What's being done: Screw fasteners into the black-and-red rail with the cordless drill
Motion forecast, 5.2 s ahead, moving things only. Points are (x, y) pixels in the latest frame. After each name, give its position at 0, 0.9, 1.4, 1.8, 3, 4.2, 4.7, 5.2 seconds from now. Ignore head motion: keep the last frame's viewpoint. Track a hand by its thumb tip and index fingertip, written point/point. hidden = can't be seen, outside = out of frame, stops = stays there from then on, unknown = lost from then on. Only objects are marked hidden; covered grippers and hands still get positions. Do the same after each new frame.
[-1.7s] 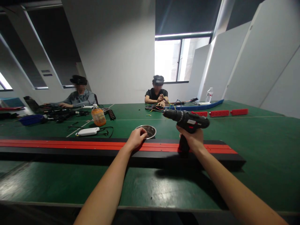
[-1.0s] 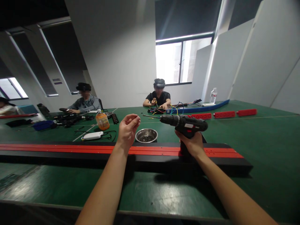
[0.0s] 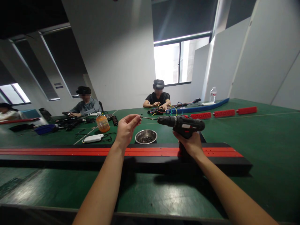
black cordless drill: (185, 128) (184, 128) (184, 128) (184, 128) (195, 131) (161, 118) (164, 118) (171, 121)
small dark screw: (141, 117) (141, 117) (141, 118) (141, 118) (161, 147) (159, 150) hidden hidden
left hand: (140, 117)/(139, 116) (142, 116)/(140, 117) (140, 118)/(140, 117) (141, 118)/(139, 118) (152, 142)/(149, 146) (150, 142)/(149, 144) (150, 141)/(149, 144) (148, 142)/(150, 142)
right hand: (174, 133)/(177, 134) (174, 133)/(176, 133) (174, 133)/(177, 135) (173, 133)/(177, 134) (195, 140)/(200, 138) (169, 125)/(168, 117) (171, 125)/(171, 117) unknown

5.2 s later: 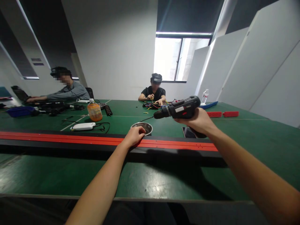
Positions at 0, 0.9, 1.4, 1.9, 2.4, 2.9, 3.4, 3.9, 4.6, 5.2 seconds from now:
black cordless drill: (170, 115) (182, 122) (182, 122) (182, 122) (182, 122) (182, 122) (182, 122) (183, 122) (191, 127) hidden
small dark screw: hidden hidden (142, 108) (144, 109) (144, 109) (144, 109) (144, 109) (141, 109) (155, 143) hidden
left hand: (144, 134)/(146, 134) (144, 123)/(142, 123) (141, 110)/(138, 108) (144, 110)/(142, 108) (145, 110)/(141, 109) (145, 110)/(142, 109) (145, 110)/(143, 111) (142, 116)/(140, 117) (143, 132)/(143, 135) (143, 132)/(143, 136)

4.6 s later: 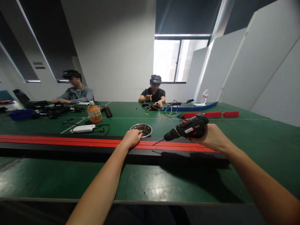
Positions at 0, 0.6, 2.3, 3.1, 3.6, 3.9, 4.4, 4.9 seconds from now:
black cordless drill: (190, 128) hidden (180, 114) (177, 123) stops
left hand: (143, 134)/(142, 137) (143, 134)/(142, 137) (143, 134)/(141, 138) (142, 135)/(143, 137) (143, 132)/(142, 133) (136, 118)/(134, 117) (135, 109)/(132, 108) (136, 110)/(134, 109)

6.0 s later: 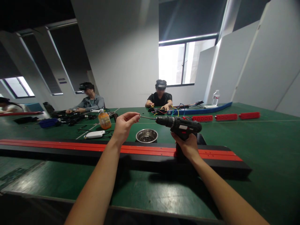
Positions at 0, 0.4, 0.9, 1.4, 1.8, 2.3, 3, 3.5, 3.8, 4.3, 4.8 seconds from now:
black cordless drill: (181, 129) (182, 128) (182, 129) (188, 130) (197, 137) (191, 130) (165, 118) (164, 119) (177, 115) (179, 127) (184, 127)
small dark screw: (140, 116) (140, 116) (141, 115) (144, 126) (160, 147) (161, 147) (159, 149) hidden hidden hidden hidden
left hand: (140, 117)/(138, 115) (140, 117)/(138, 116) (135, 115)/(134, 116) (150, 140)/(151, 140) (150, 140)/(150, 141) (150, 140)/(150, 142) (150, 139)/(149, 144) (150, 140)/(149, 144) (150, 140)/(150, 143) (151, 139)/(148, 144) (150, 141)/(150, 142)
right hand: (172, 134)/(174, 137) (172, 134)/(174, 137) (171, 134)/(174, 134) (180, 137)/(184, 137) (195, 146)/(199, 143) (195, 140)/(200, 137) (173, 124)/(173, 116) (174, 126)/(175, 119) (180, 127)/(186, 120) (169, 133)/(173, 127) (173, 133)/(177, 137)

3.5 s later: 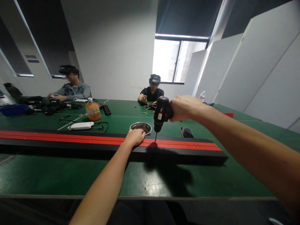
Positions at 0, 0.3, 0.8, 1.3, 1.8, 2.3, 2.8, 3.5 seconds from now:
black cordless drill: (162, 112) (175, 109) (176, 121) (180, 121) stops
left hand: (145, 132)/(143, 136) (145, 132)/(144, 136) (145, 132)/(142, 136) (145, 133)/(145, 135) (142, 119)/(141, 119) (142, 108)/(139, 107) stops
right hand: (171, 119)/(172, 112) (177, 120)/(182, 114) (167, 125)/(169, 121) (169, 126)/(172, 130) (171, 126)/(173, 130) (170, 127)/(171, 128) stops

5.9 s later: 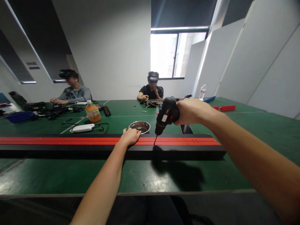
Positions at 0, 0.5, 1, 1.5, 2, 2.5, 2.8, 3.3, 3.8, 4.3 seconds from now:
black cordless drill: (166, 114) (163, 114) (182, 112) (175, 118) (176, 119) (176, 119) (175, 119) (176, 120) (180, 119) (186, 126)
small dark screw: hidden hidden hidden hidden (135, 107) (136, 107) (136, 107) (135, 108) (137, 113) (154, 140)
left hand: (141, 131)/(140, 136) (141, 131)/(140, 136) (142, 131)/(141, 134) (141, 126)/(140, 127) (133, 107)/(131, 107) (135, 107)/(133, 107) (136, 107)/(133, 107) (141, 121)/(140, 122) (144, 129)/(143, 132) (144, 129)/(143, 132)
right hand: (176, 122)/(177, 116) (171, 120)/(172, 112) (182, 120)/(188, 115) (166, 123)/(170, 117) (167, 123)/(169, 125) (167, 124)/(168, 123) (167, 124)/(169, 125) (167, 124)/(168, 126) (171, 125)/(173, 122) (185, 134)/(187, 131)

